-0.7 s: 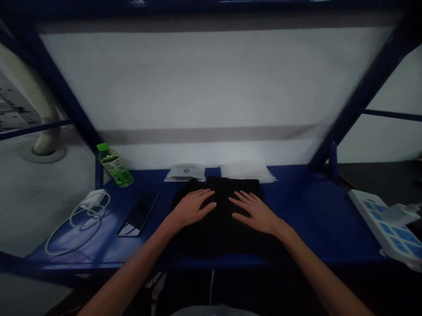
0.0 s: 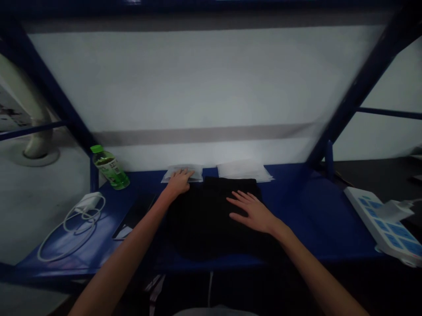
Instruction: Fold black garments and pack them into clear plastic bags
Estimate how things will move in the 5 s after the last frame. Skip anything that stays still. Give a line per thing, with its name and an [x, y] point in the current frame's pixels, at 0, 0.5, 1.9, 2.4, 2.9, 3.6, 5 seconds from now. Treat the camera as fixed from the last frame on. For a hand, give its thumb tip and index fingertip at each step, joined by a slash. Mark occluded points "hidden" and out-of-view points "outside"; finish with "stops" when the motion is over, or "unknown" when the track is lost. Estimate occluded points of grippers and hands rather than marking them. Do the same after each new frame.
clear plastic bag with round logo: [183, 173] [183, 171] [208, 196] [214, 192] [213, 191] [216, 192] [218, 187]
left hand: [187, 183]/[194, 172] [187, 172]/[195, 163] [212, 209]/[215, 209] [182, 199]/[185, 199] [209, 210]/[216, 201] [217, 208]/[223, 193] [217, 241]/[228, 220]
right hand: [232, 216]/[227, 198] [232, 215]/[227, 199] [240, 211]/[233, 211] [245, 204]/[241, 205] [245, 205]/[240, 206] [244, 206]/[237, 207] [245, 201]/[235, 194]

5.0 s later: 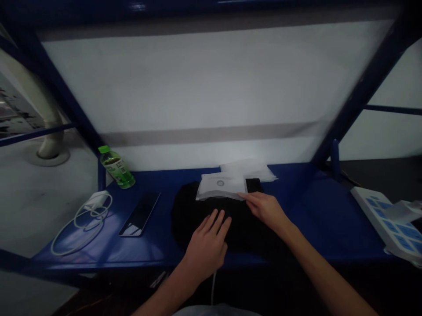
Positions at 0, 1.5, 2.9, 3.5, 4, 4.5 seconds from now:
clear plastic bag with round logo: [222, 186] [244, 169] stops
left hand: [220, 239]/[231, 219] [258, 201]/[249, 200] [230, 198]/[226, 191] [190, 184]/[191, 183] [179, 196]/[179, 190] [195, 203]/[199, 197]
right hand: [248, 200]/[238, 193] [268, 183]/[259, 178] [248, 208]/[243, 206] [249, 206]/[245, 208] [249, 206]/[245, 207] [255, 213]/[260, 218]

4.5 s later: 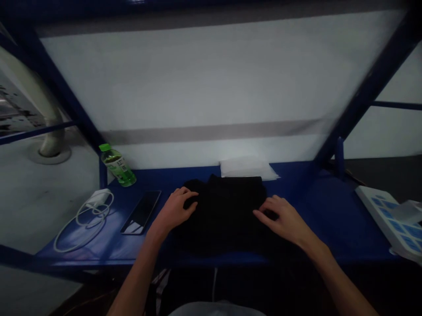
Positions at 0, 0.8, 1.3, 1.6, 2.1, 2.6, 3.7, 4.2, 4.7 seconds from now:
left hand: [195, 202]/[200, 195] [191, 215]/[195, 217] [196, 226]/[192, 231] [211, 196]/[216, 189] [214, 175]/[216, 173] [218, 179]/[218, 177] [217, 215]/[217, 193] unknown
right hand: [256, 212]/[261, 216] [283, 226]/[267, 220] [280, 256]/[266, 240] [276, 213]/[270, 199] [263, 176]/[261, 176] [258, 172]/[258, 168] unknown

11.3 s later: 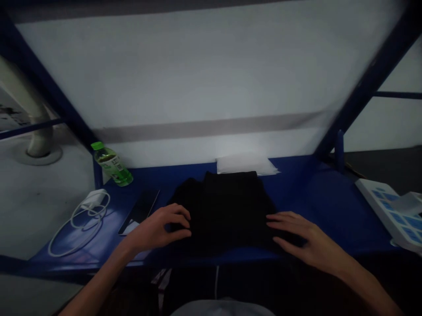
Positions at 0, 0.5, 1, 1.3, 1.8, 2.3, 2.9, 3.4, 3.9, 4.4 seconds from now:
left hand: [190, 235]/[190, 234] [190, 193]/[188, 195] [186, 209]/[183, 217] [180, 212]/[179, 218] [200, 187]/[201, 184] [236, 213]/[233, 199] [212, 198]/[203, 191] [231, 182]/[228, 169] [278, 210]/[267, 188] [231, 191]/[227, 179]
right hand: [277, 240]/[266, 227] [265, 198]/[264, 195] [259, 195]/[259, 193] [239, 209]/[233, 195] [248, 208]/[242, 194] [259, 213]/[251, 198] [259, 213]/[251, 198] [279, 203]/[272, 191] [283, 210]/[280, 198] [268, 197]/[261, 183]

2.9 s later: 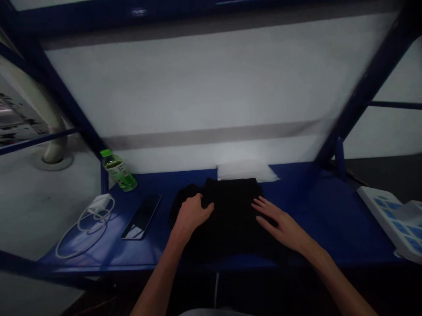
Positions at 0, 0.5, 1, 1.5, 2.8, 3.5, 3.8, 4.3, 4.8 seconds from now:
clear plastic bag with round logo: [243, 171] [243, 171] [243, 171] [243, 171] [212, 175] [212, 182] [216, 181] stops
left hand: [213, 203]/[204, 197] [231, 188]/[228, 175] [278, 217]/[267, 195] [231, 197]/[228, 185] [214, 184]/[214, 186] [212, 197]/[217, 194] [217, 201]/[224, 192] stops
right hand: [259, 220]/[251, 205] [279, 210]/[272, 198] [284, 217]/[281, 205] [267, 204]/[260, 189] [252, 216]/[242, 203] [256, 206]/[247, 194] [249, 213]/[237, 201] [234, 216]/[223, 195] [222, 195]/[223, 191]

